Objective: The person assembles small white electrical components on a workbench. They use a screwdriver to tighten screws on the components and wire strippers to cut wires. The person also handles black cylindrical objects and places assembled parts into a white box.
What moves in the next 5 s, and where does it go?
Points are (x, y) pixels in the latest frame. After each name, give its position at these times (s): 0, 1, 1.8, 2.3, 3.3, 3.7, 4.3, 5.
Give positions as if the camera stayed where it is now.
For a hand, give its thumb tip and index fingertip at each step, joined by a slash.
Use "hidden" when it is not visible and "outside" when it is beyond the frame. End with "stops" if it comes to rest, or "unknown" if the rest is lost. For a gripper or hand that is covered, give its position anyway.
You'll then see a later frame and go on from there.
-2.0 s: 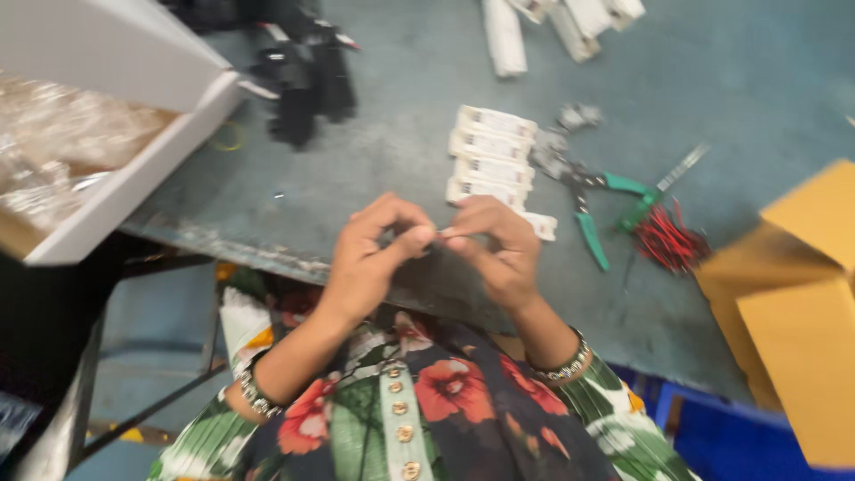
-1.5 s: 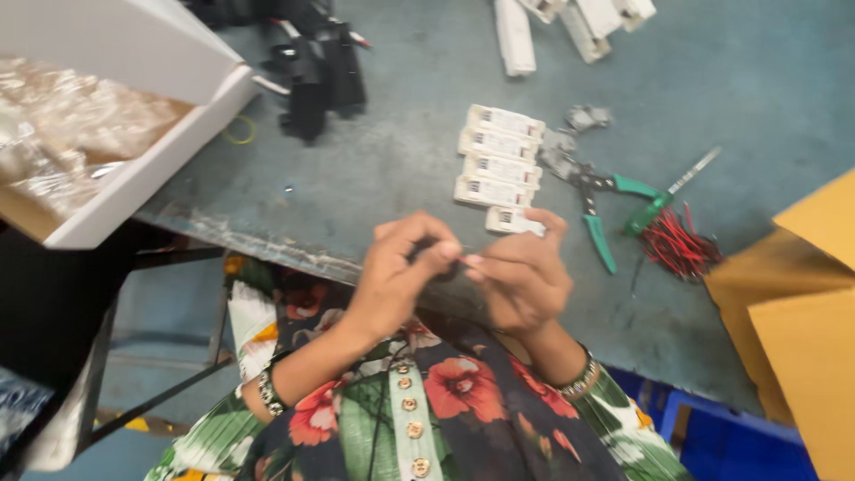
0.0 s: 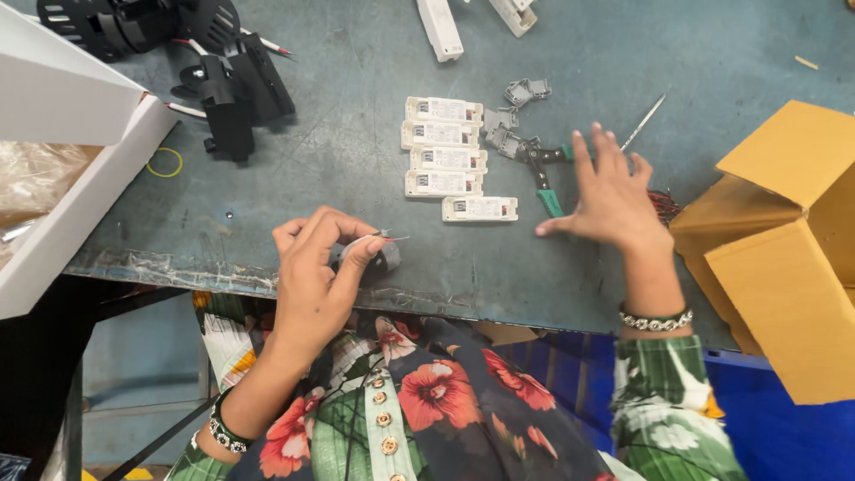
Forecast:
green-handled wire strippers: (550, 174) (595, 140) (454, 245) (422, 262) (420, 264) (416, 266) (425, 265) (399, 279)
black track light mount with round cap and wire: (374, 257) (370, 260) (356, 266) (352, 270) (353, 271) (353, 272) (354, 272) (326, 274)
left hand: (379, 242)/(369, 244) (367, 239)/(360, 237) (356, 239)/(356, 234) (358, 248)/(358, 240) (353, 247)/(358, 239) (355, 248)/(359, 241) (354, 248)/(359, 241) (354, 250)/(343, 250)
right hand: (536, 234)/(576, 132) (659, 149)/(552, 151) (450, 274)/(457, 219) (425, 285)/(422, 237) (422, 289)/(416, 236) (419, 287)/(412, 237) (424, 274)/(424, 245) (408, 298)/(403, 246)

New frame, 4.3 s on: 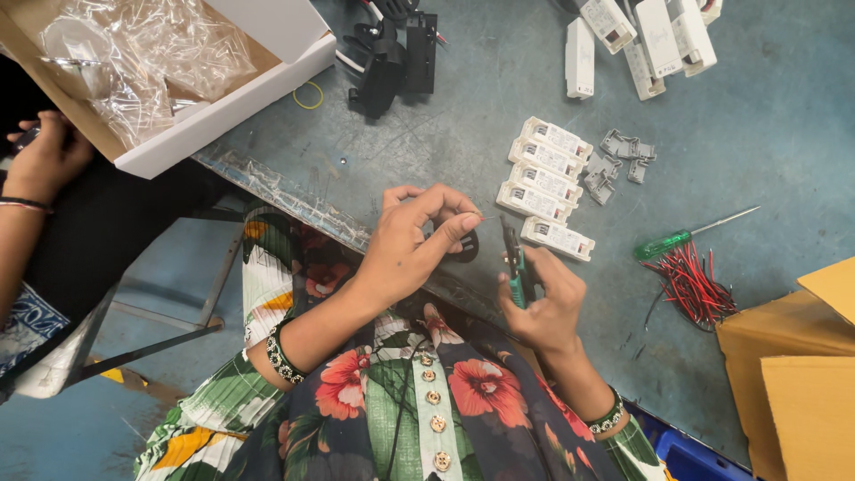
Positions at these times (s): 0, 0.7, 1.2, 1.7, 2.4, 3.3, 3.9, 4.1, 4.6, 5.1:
green-handled wire strippers: (516, 265) (500, 265) (499, 265) (522, 268) (605, 248) (618, 243) stops
black track light mount with round cap and wire: (461, 244) (439, 237) (437, 237) (436, 237) (415, 225) (440, 207) (456, 221) (455, 208) (443, 208) (440, 203)
left hand: (474, 223)/(473, 220) (470, 225)/(463, 221) (469, 228)/(468, 223) (470, 226)/(467, 222) (451, 215)/(449, 203) (434, 225)/(436, 214) (461, 226)/(460, 221) (473, 237)/(472, 231) (478, 245)/(480, 237) (486, 251)/(489, 242)
right hand: (502, 274)/(514, 247) (486, 289)/(504, 240) (483, 279)/(502, 242) (504, 269)/(523, 242) (562, 261)/(609, 225) (486, 308)/(473, 278) (485, 280)/(488, 262) (497, 238)/(501, 226) (494, 250)/(492, 246) (507, 249)/(506, 247)

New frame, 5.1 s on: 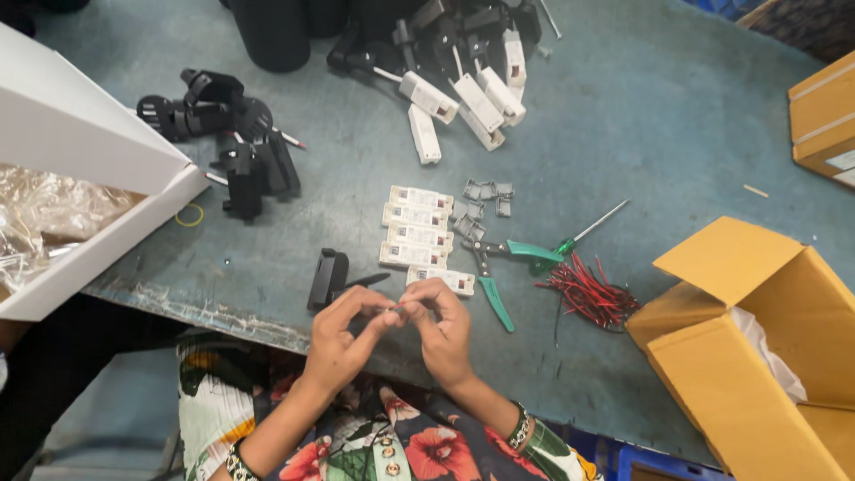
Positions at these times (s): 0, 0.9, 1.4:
left hand: (388, 311)/(389, 302) (395, 318)/(391, 309) (396, 327)/(391, 318)

